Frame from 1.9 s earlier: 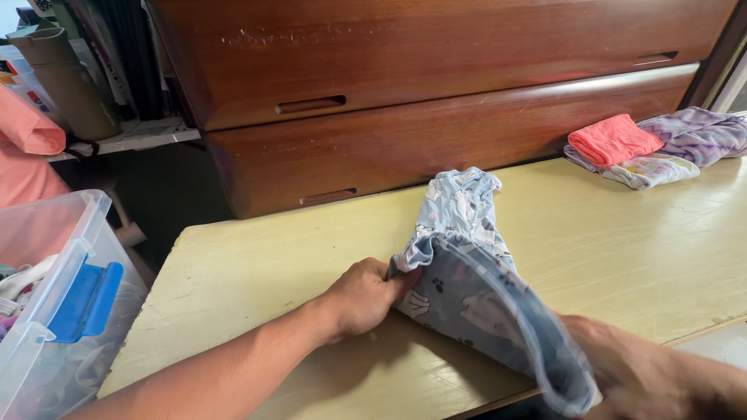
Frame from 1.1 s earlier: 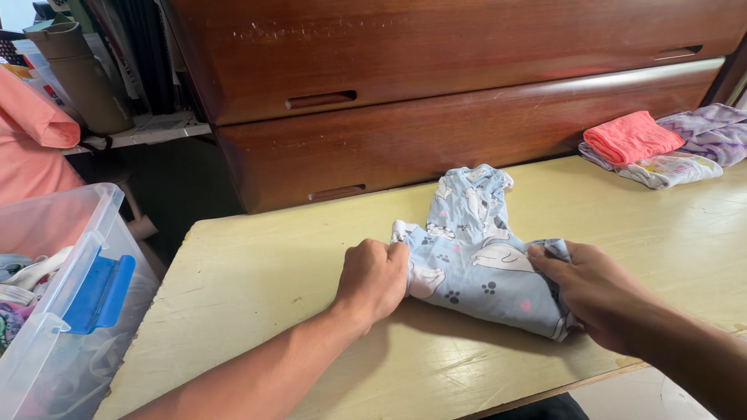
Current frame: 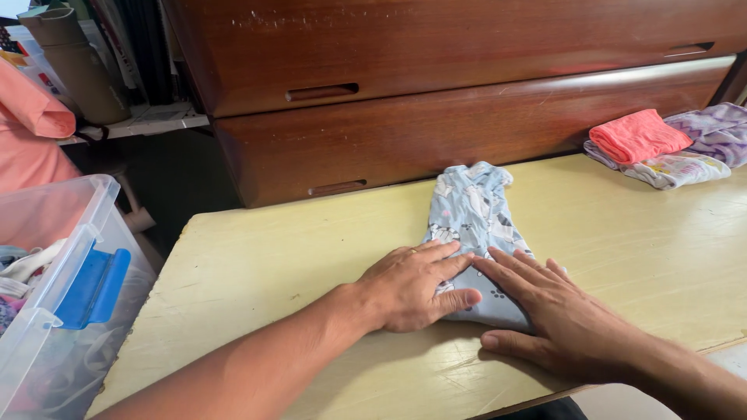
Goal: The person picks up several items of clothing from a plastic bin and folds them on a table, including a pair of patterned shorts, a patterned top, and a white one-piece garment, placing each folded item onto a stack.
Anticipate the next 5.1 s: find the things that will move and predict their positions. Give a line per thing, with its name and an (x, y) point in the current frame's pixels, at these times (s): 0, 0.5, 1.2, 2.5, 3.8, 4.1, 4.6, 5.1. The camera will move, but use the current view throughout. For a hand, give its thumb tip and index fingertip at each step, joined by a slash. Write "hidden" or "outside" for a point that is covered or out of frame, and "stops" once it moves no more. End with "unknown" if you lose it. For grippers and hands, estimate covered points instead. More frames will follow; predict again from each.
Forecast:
light blue cat-print garment: (476, 247) (406, 277) (409, 259) (395, 261) (394, 265) stops
left hand: (478, 303)/(466, 254) (464, 417)/(405, 296) (379, 286)/(381, 310) (356, 253)/(352, 279) (347, 248)/(338, 259) (352, 259)/(339, 260) (346, 260)/(328, 260) (338, 246)/(341, 248)
right hand: (482, 338)/(478, 257) (496, 359)/(431, 297) (485, 278)/(458, 263) (446, 247)/(474, 272) (412, 249)/(417, 234) (371, 289)/(365, 262) (369, 279)/(359, 250) (370, 268)/(371, 248)

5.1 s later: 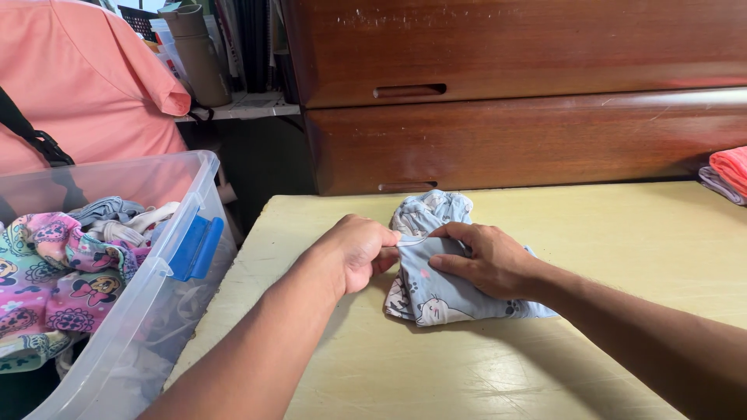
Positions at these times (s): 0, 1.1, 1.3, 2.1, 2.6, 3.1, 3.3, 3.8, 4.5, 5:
light blue cat-print garment: (448, 264) (448, 256) (447, 261) (450, 233) (451, 238) (440, 236) (447, 234) (477, 234) (612, 199) outside
left hand: (399, 236)/(401, 239) (461, 352)/(423, 253) (433, 305)/(430, 272) (411, 220)/(404, 234) (403, 219)/(403, 197) (445, 232)/(404, 206) (449, 230)/(402, 206) (473, 235)/(432, 214) (606, 181)/(573, 199) (683, 176)/(656, 188)
right hand: (430, 260)/(431, 242) (520, 295)/(489, 252) (523, 264)/(513, 258) (485, 213)/(492, 225) (482, 224)/(507, 209) (450, 225)/(464, 205) (452, 222)/(478, 211) (484, 230)/(505, 217) (648, 199)/(624, 196) (746, 182)/(746, 168)

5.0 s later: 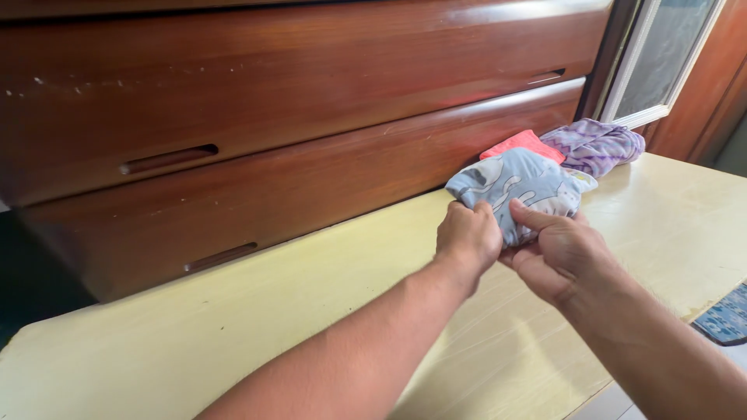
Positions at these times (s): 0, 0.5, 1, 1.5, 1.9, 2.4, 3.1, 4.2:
light blue cat-print garment: (516, 192) (555, 127) (532, 138) (535, 141) (539, 155) stops
left hand: (477, 203)/(464, 212) (470, 251)/(446, 233) (468, 250)/(450, 230) (470, 253)/(453, 233) (469, 262)/(454, 237) (376, 300)/(372, 288) outside outside
right hand: (519, 203)/(518, 186) (561, 130)/(557, 123) (536, 140)/(540, 150) (509, 161)/(527, 143) (486, 177)/(497, 147) (341, 271)/(343, 231) unknown

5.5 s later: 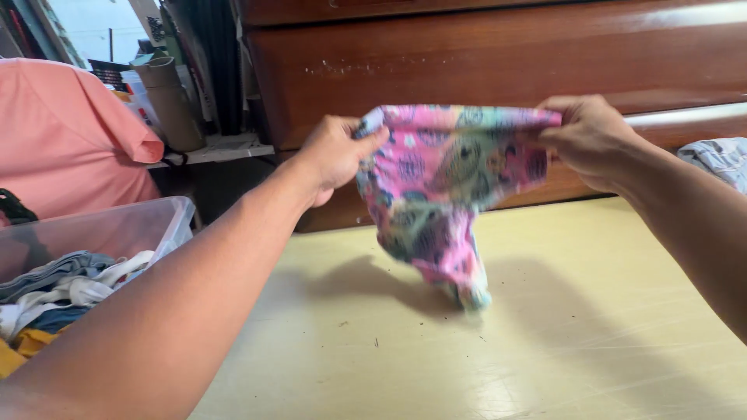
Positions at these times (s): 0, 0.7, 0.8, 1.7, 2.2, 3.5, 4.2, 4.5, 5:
pink and green paisley shorts: (449, 187) (422, 291) (422, 301) (447, 310) (459, 314) (450, 175) (442, 282) (439, 287) (452, 287)
left hand: (392, 137)/(397, 150) (362, 356)/(358, 340) (351, 369)/(359, 340) (351, 251)/(345, 250) (419, 289)/(401, 268) (363, 187)/(348, 177) (441, 333)/(405, 288) (443, 357)/(384, 277) (441, 310)/(416, 320)
right hand: (521, 137)/(516, 133) (524, 342)/(504, 320) (535, 348)/(499, 327) (469, 250)/(488, 231) (430, 274)/(411, 256) (508, 147)/(521, 130) (453, 325)/(428, 291) (481, 345)/(481, 272) (509, 293)/(515, 288)

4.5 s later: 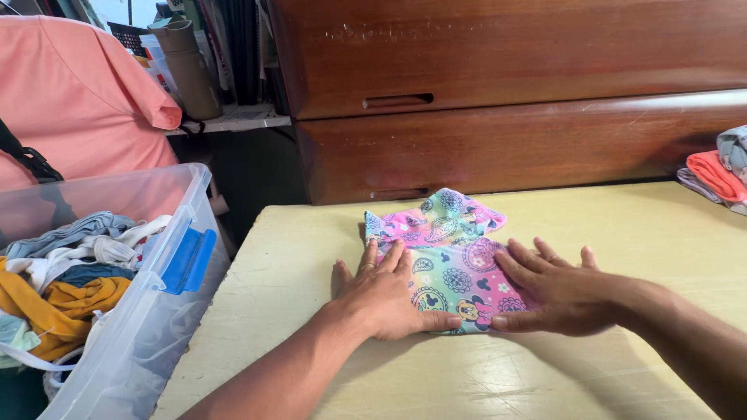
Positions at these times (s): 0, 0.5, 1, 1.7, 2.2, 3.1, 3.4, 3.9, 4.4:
pink and green paisley shorts: (453, 266) (465, 267) (463, 262) (467, 267) (480, 292) (471, 285) (467, 263) (485, 320) (478, 289)
left hand: (458, 330)/(401, 250) (459, 285)/(432, 294) (543, 344)/(533, 320) (543, 344)/(547, 309) (516, 273)/(519, 264) (391, 240)/(380, 231) (392, 222)/(388, 196) (405, 298)/(396, 267) (395, 255)/(399, 246)
right hand: (497, 323)/(501, 252) (529, 274)/(535, 270) (547, 275)/(534, 260) (569, 265)/(561, 266) (506, 232)/(502, 222) (492, 223)/(476, 219) (516, 199)/(514, 153) (547, 287)/(546, 281) (555, 229)/(545, 224)

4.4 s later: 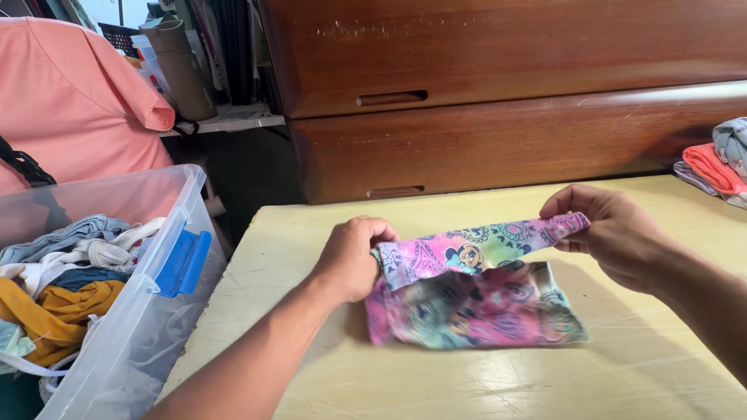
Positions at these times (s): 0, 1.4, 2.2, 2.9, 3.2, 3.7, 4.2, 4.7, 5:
pink and green paisley shorts: (476, 286) (450, 289) (438, 287) (440, 284) (447, 287) (433, 233) (446, 272) stops
left hand: (392, 253)/(396, 244) (369, 266)/(368, 265) (385, 326)/(406, 306) (431, 301)/(410, 259) (414, 278)/(396, 259) (371, 235)/(370, 211) (419, 272)/(395, 285) (435, 281)/(407, 235) (436, 268)/(384, 240)
right hand: (553, 224)/(543, 220) (487, 279)/(478, 260) (474, 298)/(467, 291) (449, 289)/(430, 257) (452, 264)/(443, 229) (467, 201)/(474, 196) (494, 270)/(495, 265) (460, 280)/(440, 243) (460, 259)/(462, 215)

